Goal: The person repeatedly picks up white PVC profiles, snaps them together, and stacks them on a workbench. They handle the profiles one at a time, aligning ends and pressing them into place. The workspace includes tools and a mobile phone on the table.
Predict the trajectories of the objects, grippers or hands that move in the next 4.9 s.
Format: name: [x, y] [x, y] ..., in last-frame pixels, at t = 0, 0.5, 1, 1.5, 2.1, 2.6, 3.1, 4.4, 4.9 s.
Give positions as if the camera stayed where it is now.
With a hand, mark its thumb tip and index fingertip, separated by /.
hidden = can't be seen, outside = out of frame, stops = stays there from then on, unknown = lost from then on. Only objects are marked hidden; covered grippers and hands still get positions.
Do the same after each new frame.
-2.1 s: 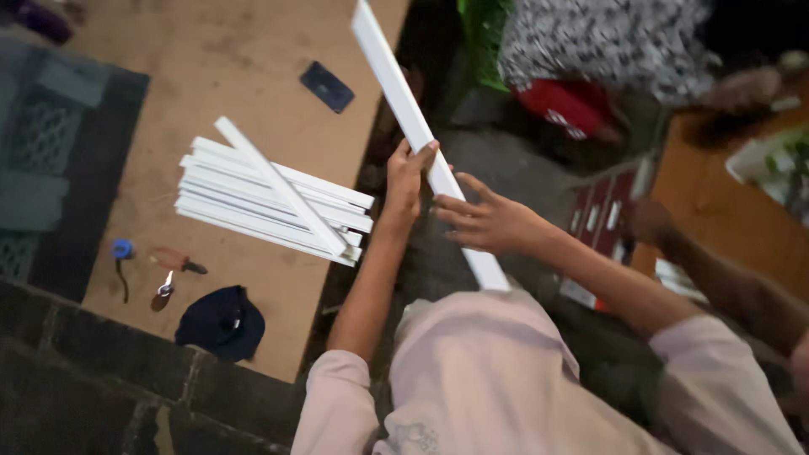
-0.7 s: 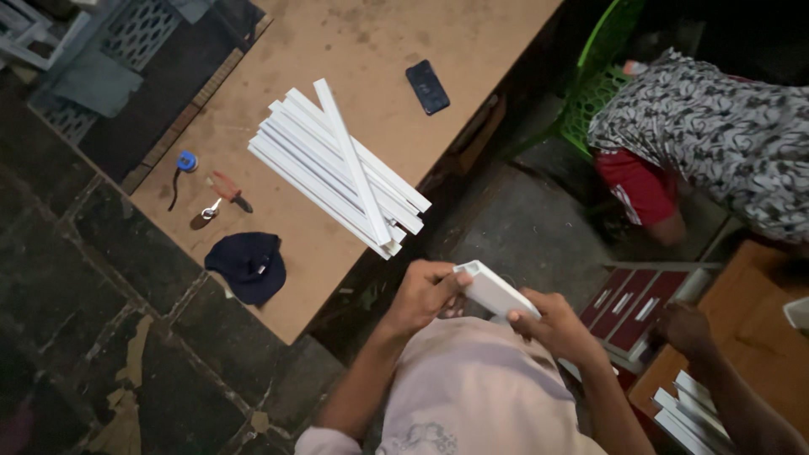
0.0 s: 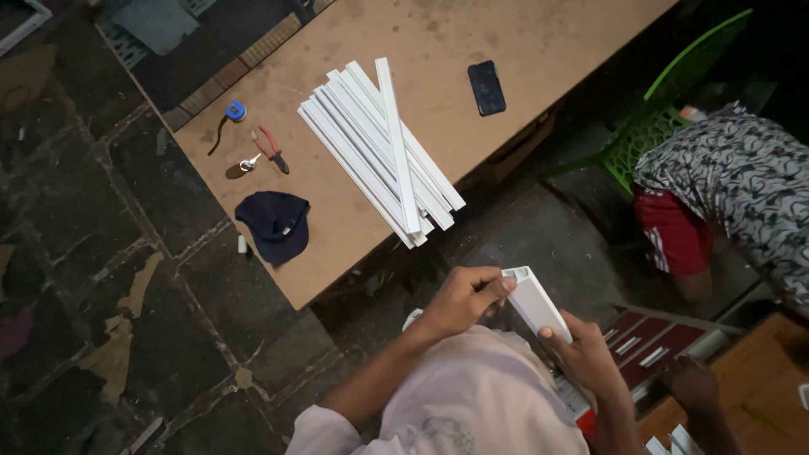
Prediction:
white PVC profile: [549, 326] [549, 339] [535, 318] [379, 214] [332, 157] [342, 150] [342, 150] [342, 150] hidden
white PVC profile: [397, 145] [397, 145] [397, 145] [397, 145] [397, 145] [384, 136] [369, 129] [354, 142] [349, 139]
left hand: [511, 282]/[504, 304] [505, 296]/[494, 310] [505, 280]/[510, 266] [351, 168]/[349, 164] [380, 188]/[351, 170] [401, 169]/[386, 183] [394, 172]/[365, 179] [396, 191]/[363, 185] [406, 219]/[376, 205]
right hand: [543, 328]/[538, 320] [537, 334]/[527, 327] [532, 302]/[520, 297] [452, 301]/[451, 294] [447, 318]/[456, 316] [529, 330]/[529, 325] [644, 357]/[636, 345] [604, 353]/[610, 345] [607, 375]/[648, 374]

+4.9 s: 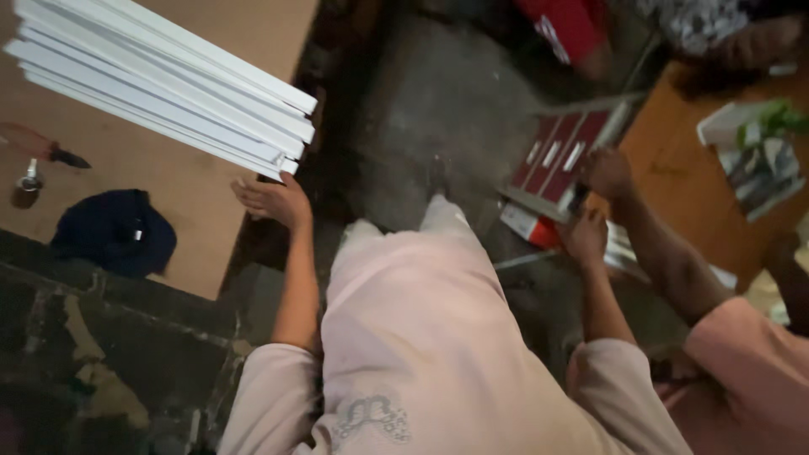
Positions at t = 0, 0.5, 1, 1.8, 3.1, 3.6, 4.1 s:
left hand: [280, 165]/[234, 171] [303, 198]/[254, 185] [303, 203]/[265, 175] [306, 210]/[279, 180] [350, 245]/[340, 234] [394, 288]/[381, 282] [389, 242]/[377, 241]
right hand: [548, 213]/[584, 193] [544, 224]/[603, 193] [549, 214]/[610, 185] [552, 242]/[593, 203] [565, 238]/[592, 202] [564, 245]/[580, 209] [563, 243]/[585, 205]

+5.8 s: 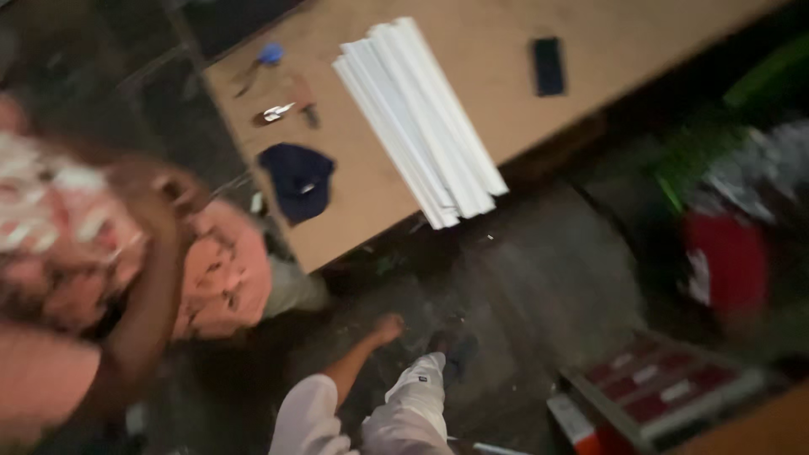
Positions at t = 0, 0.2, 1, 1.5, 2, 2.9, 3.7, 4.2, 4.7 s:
white PVC profile: [496, 449] [496, 449] [335, 354] [350, 352] [468, 335] [496, 292] [480, 250] [449, 251] [433, 277]
left hand: [430, 322]/[422, 320] [397, 335]/[391, 340] [345, 378]/[344, 380] [354, 350]/[355, 347] [419, 321]/[434, 328] [450, 253]/[444, 254] [360, 219]/[356, 208] [376, 226]/[371, 223] [337, 254]/[352, 254]

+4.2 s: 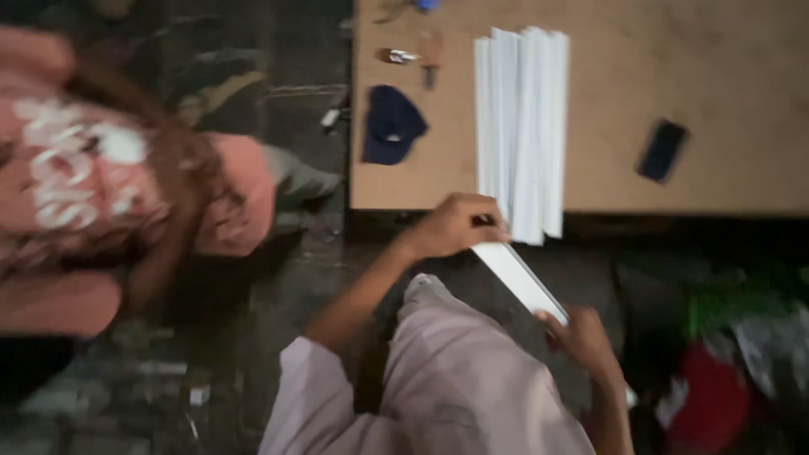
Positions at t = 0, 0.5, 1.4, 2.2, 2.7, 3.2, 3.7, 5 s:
white PVC profile: [533, 293] [500, 307] [521, 334] [537, 364] [523, 374] [531, 372] [618, 220] [540, 307]
left hand: [506, 239]/[498, 232] [457, 242]/[462, 247] [444, 290]/[449, 281] [444, 293]/[440, 287] [430, 306]/[425, 295] [378, 196]/[367, 193] [517, 284]/[519, 266] [499, 244]/[482, 275]
right hand: [539, 313]/[552, 336] [511, 320]/[524, 326] [530, 344]/[550, 354] [509, 356]/[536, 371] [503, 372]/[527, 376] [509, 369]/[529, 360] [537, 269]/[564, 241] [549, 302]/[551, 294]

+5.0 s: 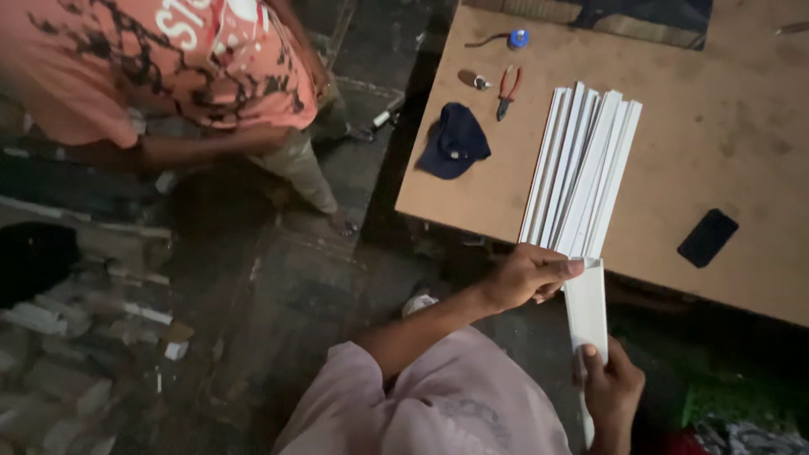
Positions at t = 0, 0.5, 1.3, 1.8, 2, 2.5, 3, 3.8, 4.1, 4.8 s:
white PVC profile: [590, 344] [583, 360] [582, 367] [531, 338] [507, 340] [483, 336] [469, 340] [602, 232] [606, 247] [606, 247]
left hand: [576, 268]/[547, 294] [530, 235]/[530, 257] [552, 279]/[550, 280] [512, 258]/[506, 252] [486, 260]/[472, 250] [482, 233]/[474, 225] [474, 227]/[466, 219] [463, 280]/[449, 280] [493, 292]/[476, 292] [533, 417]/[523, 400]
right hand: [590, 347]/[591, 341] [590, 355]/[573, 358] [573, 358]/[582, 349] [528, 399]/[533, 389] [522, 412]/[523, 410] [504, 396]/[513, 404] [495, 398]/[504, 398] [574, 295]/[594, 288] [536, 355]/[559, 351] outside

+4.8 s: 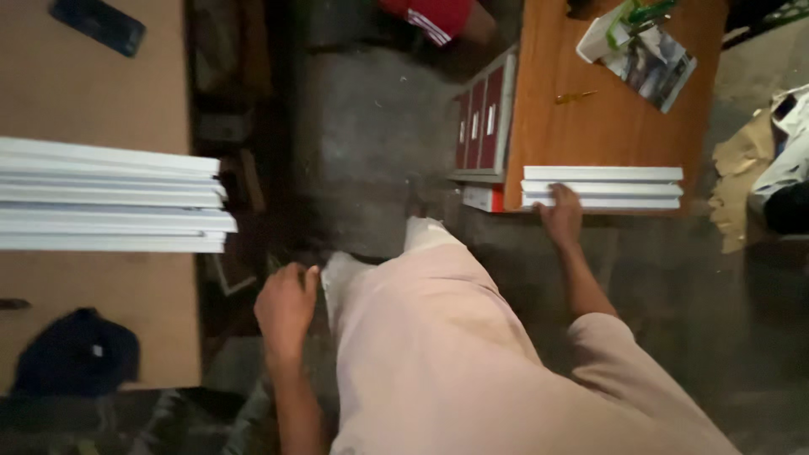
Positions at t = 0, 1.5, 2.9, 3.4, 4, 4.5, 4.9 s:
white PVC profile: [602, 188] [465, 216] [514, 203] [492, 229] [494, 220] [464, 210] [391, 135]
left hand: [315, 267]/[304, 274] [398, 327]/[380, 324] [388, 300]/[377, 300] [374, 353]/[359, 343] [355, 345]/[338, 337] [268, 303]/[251, 305] [413, 156]/[416, 150]
right hand: [534, 202]/[549, 182] [401, 300]/[402, 299] [418, 273]/[421, 274] [404, 322]/[406, 318] [393, 327]/[384, 320] [397, 339]/[385, 333] [361, 313]/[359, 309]

